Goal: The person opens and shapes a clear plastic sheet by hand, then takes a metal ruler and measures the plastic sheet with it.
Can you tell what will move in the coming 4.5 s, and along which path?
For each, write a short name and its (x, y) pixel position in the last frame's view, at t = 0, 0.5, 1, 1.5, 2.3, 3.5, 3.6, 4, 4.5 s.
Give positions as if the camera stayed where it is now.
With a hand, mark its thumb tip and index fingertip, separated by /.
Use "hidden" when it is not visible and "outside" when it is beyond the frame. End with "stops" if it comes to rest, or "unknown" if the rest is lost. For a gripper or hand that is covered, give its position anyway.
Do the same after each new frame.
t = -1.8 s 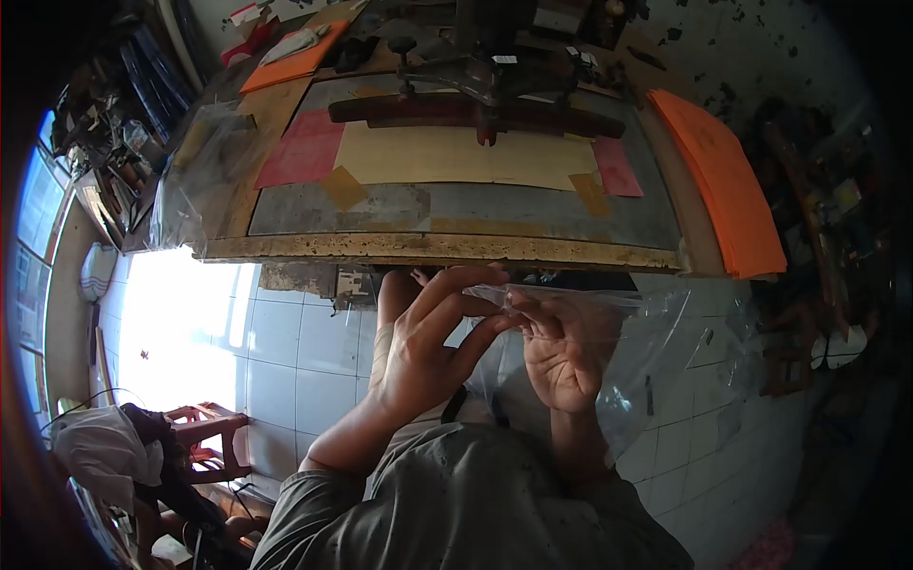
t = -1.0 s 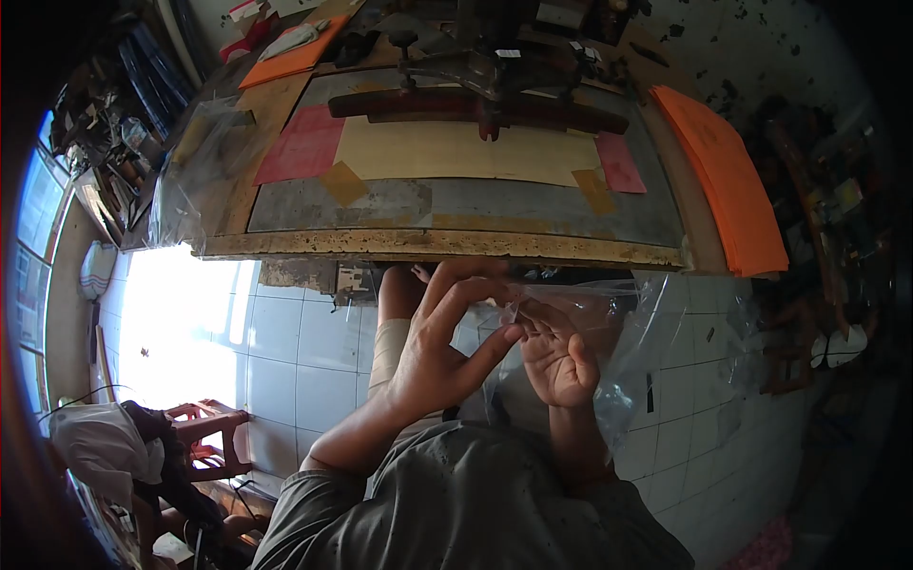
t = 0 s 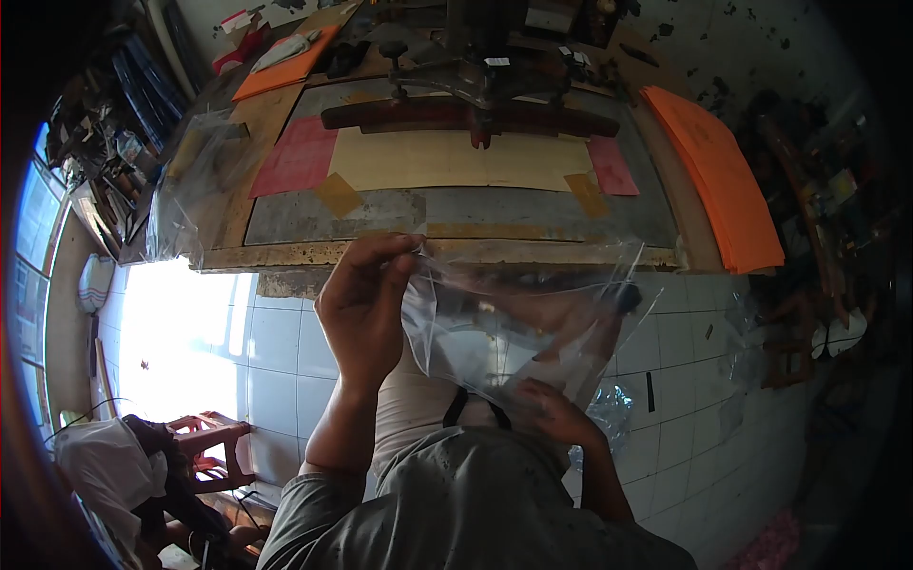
clear plastic sheet: (521, 321) (538, 348) (507, 359) (500, 363) (496, 378) (518, 335) (519, 332) (518, 334) (512, 313)
left hand: (407, 259)/(404, 243) (498, 337)/(502, 334) (484, 339)/(489, 310) (506, 342)/(496, 316) (511, 336)/(508, 323) (494, 328)/(478, 315) (497, 326)/(481, 321) (498, 331)/(488, 318) (444, 321)/(435, 294)
right hand: (527, 413)/(520, 396) (535, 372)/(570, 272) (552, 365)/(565, 346) (544, 362)/(558, 342) (527, 364)/(535, 320) (550, 298)/(561, 280) (540, 307)/(546, 273) (533, 309)/(532, 286) (600, 242)/(595, 238)

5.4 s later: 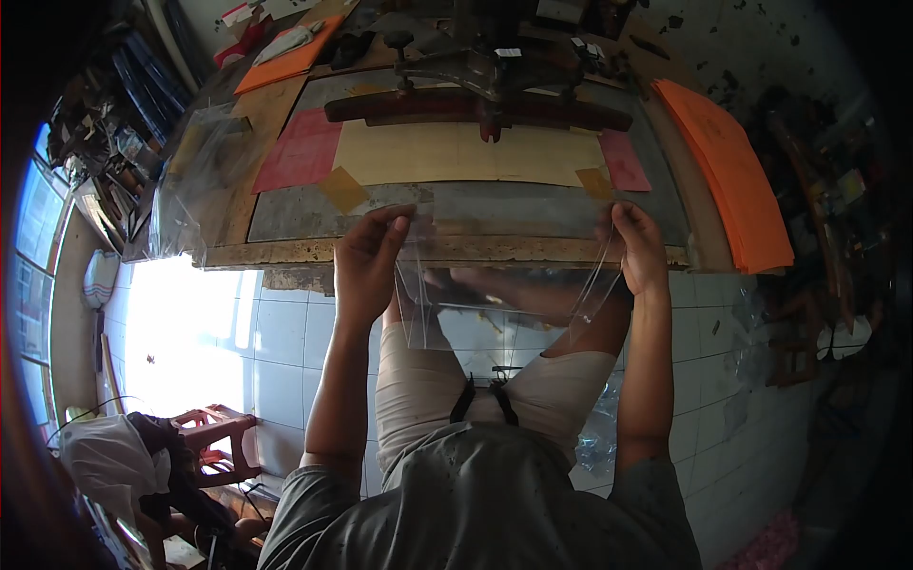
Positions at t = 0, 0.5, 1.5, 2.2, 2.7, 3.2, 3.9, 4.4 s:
clear plastic sheet: (506, 271) (499, 264) (505, 267) (496, 299) (508, 327) (520, 323) (510, 509) (512, 533)
left hand: (403, 220)/(409, 213) (391, 216)/(393, 226) (377, 225)/(381, 202) (513, 309)/(504, 253) (492, 287)/(478, 266) (457, 302)/(445, 275) (383, 517)/(356, 510) (379, 559)/(348, 540)
right hand: (617, 207)/(606, 209) (616, 207)/(606, 207) (634, 208)/(620, 213) (530, 291)/(538, 261) (547, 302)/(550, 289) (601, 334)/(607, 301) (587, 489)/(655, 417) (608, 528)/(650, 404)

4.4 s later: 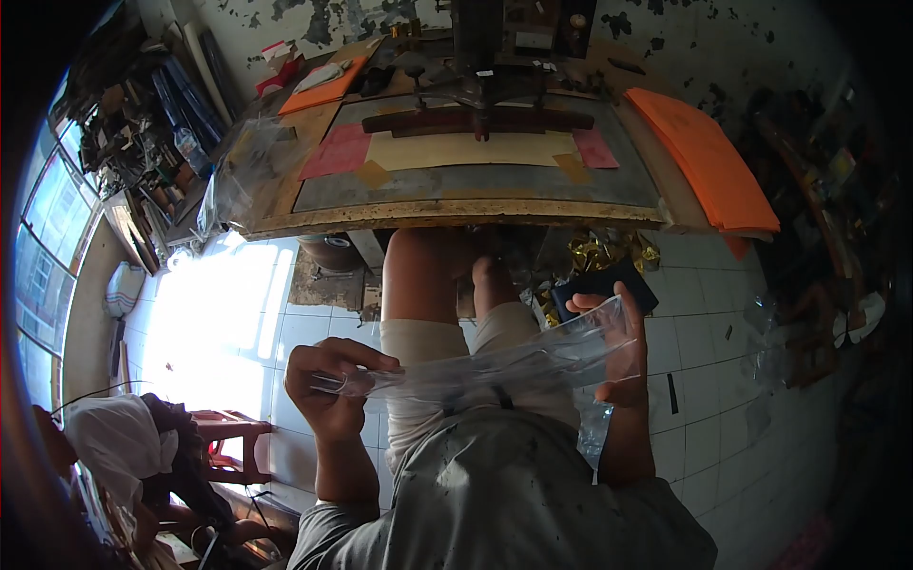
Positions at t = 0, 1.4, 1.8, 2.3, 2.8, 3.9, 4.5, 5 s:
clear plastic sheet: (492, 373) (479, 190) (478, 192) (485, 184) (502, 186) (491, 201) (480, 196) (477, 201)
left hand: (363, 376)/(340, 361) (414, 175)/(412, 159) (418, 178)/(419, 163) (446, 164)/(447, 141) (501, 173)/(497, 172) (451, 185)/(436, 181) (417, 165)/(418, 159) (413, 163)/(417, 159)
right hand: (599, 406)/(614, 281) (548, 164)/(544, 157) (540, 166)/(538, 167) (544, 172)/(539, 177) (539, 171)/(532, 165) (539, 179)/(537, 179) (557, 163)/(553, 167) (559, 164)/(556, 167)

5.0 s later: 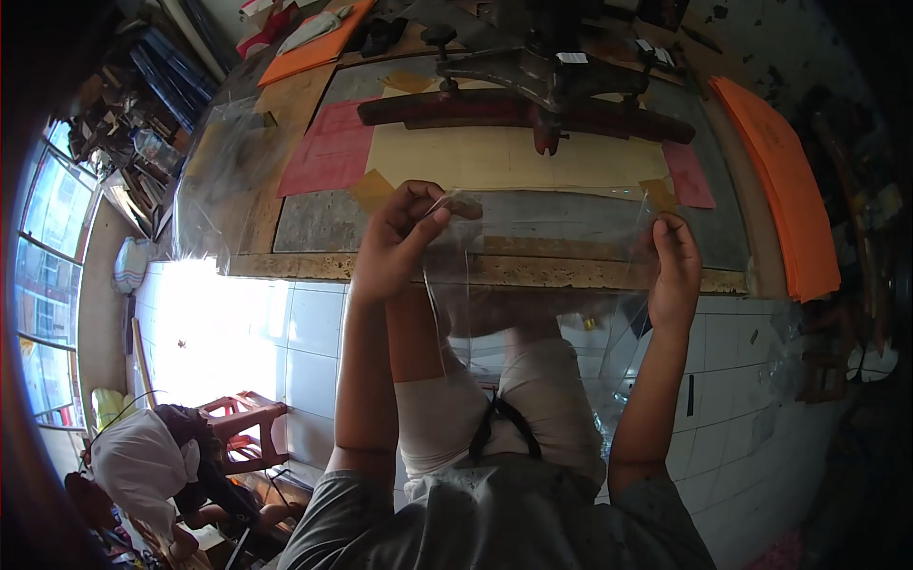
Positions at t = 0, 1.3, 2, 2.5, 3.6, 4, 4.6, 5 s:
left hand: (441, 211)/(447, 200) (430, 205)/(436, 205) (435, 212)/(442, 213) (451, 225)/(451, 216) (428, 215)/(448, 213) (443, 217)/(450, 215) (453, 220)/(460, 215) (452, 221)/(450, 213)

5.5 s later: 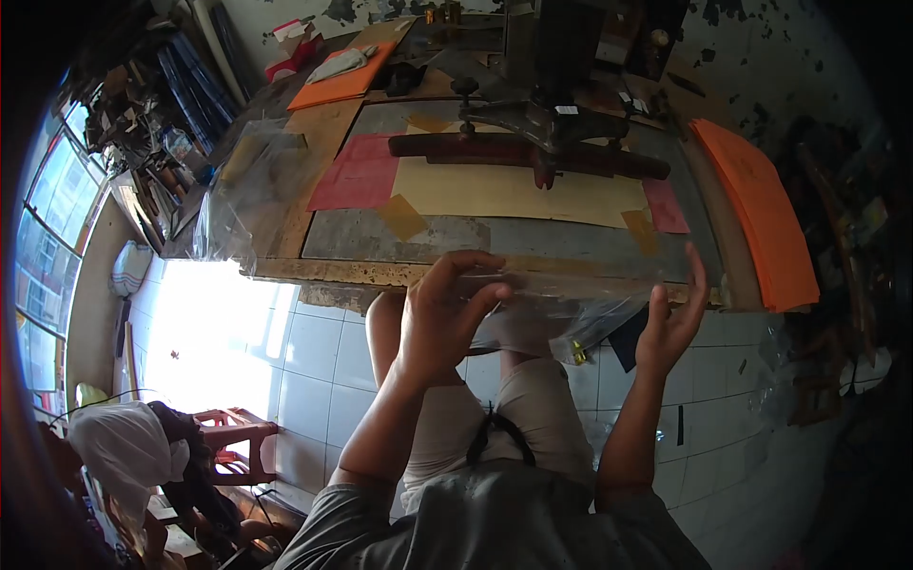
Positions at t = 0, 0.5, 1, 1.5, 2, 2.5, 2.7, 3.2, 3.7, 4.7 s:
clear plastic sheet: (559, 302) (565, 375) (563, 389) (573, 386) (571, 390) (578, 386) (579, 377) (576, 375) (567, 382) (558, 385)
left hand: (506, 284)/(490, 262) (571, 381)/(568, 349) (568, 386)/(570, 355) (568, 393)/(562, 361) (564, 393)/(547, 375) (566, 386)/(552, 355) (571, 382)/(563, 360) (566, 374)/(561, 358) (561, 356)/(562, 318) (566, 370)/(555, 351)
right hand: (665, 280)/(687, 254) (585, 378)/(599, 353) (594, 398)/(591, 379) (602, 398)/(584, 381) (602, 417)/(599, 391) (607, 384)/(606, 369) (605, 372)/(611, 357) (603, 366)/(607, 356) (604, 354)/(610, 326) (585, 384)/(587, 351)

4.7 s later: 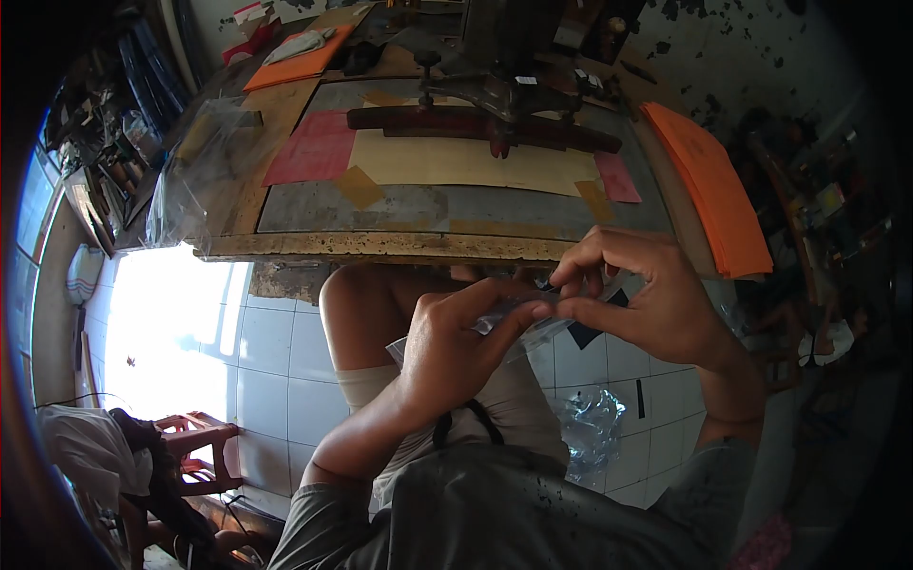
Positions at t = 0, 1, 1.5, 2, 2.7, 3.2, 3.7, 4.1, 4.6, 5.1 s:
clear plastic sheet: (535, 325) (551, 326) (545, 326) (539, 313) (541, 303) (516, 256) (490, 223) (494, 234) (498, 250) (497, 233)
left hand: (540, 312)/(526, 295) (541, 316)/(544, 268) (528, 312)/(539, 280) (515, 286)/(528, 265) (511, 274)/(527, 254) (476, 185)/(477, 185) (415, 163)/(417, 163) (439, 181)/(441, 178) (431, 183)/(422, 175) (428, 176)/(414, 158)
right hand: (564, 319)/(563, 285) (584, 331)/(569, 308) (579, 327)/(575, 304) (564, 284)/(559, 276) (556, 269)/(554, 252) (577, 199)/(577, 148) (577, 190)/(572, 167) (572, 194)/(574, 176) (579, 195)/(582, 178) (585, 194)/(586, 175)

